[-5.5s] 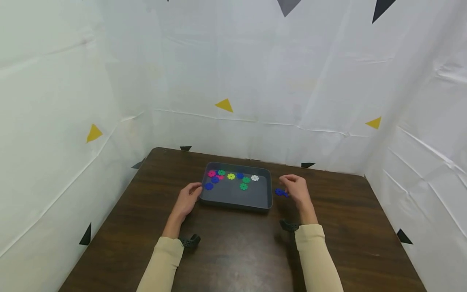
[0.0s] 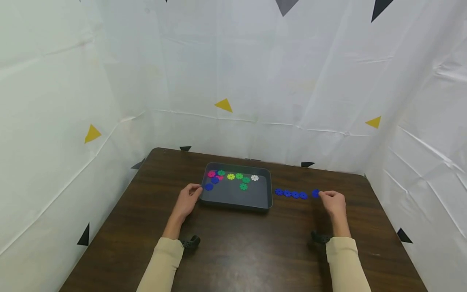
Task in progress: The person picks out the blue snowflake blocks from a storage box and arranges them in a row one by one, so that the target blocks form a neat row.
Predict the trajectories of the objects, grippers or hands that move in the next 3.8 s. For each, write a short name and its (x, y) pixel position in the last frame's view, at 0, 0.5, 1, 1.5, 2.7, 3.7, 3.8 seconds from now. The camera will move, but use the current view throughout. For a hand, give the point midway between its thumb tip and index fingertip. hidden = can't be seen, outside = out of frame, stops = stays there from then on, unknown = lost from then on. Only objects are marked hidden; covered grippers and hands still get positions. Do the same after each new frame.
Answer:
right hand: (318, 193) (315, 196) (314, 195) (313, 196) (308, 191) (241, 182) (237, 183)

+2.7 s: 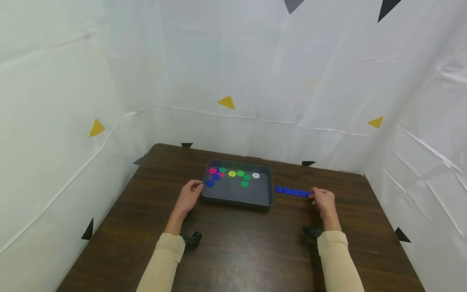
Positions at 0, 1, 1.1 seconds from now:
right hand: (308, 189) (242, 180) (238, 181)

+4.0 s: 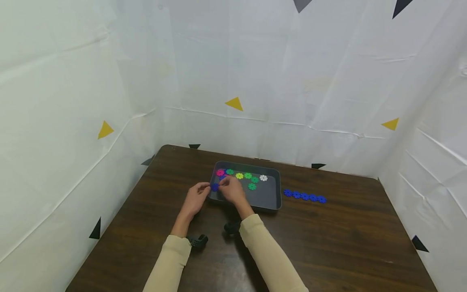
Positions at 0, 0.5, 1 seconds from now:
blue snowflake block: (215, 187) (221, 183) (230, 183)
right hand: (222, 184) (226, 183) (236, 183)

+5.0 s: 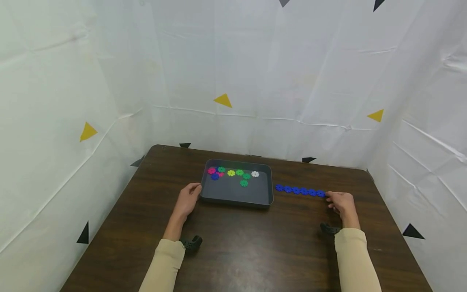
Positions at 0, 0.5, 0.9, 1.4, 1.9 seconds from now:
right hand: (324, 193) (323, 193) (304, 181) (270, 173) (230, 177)

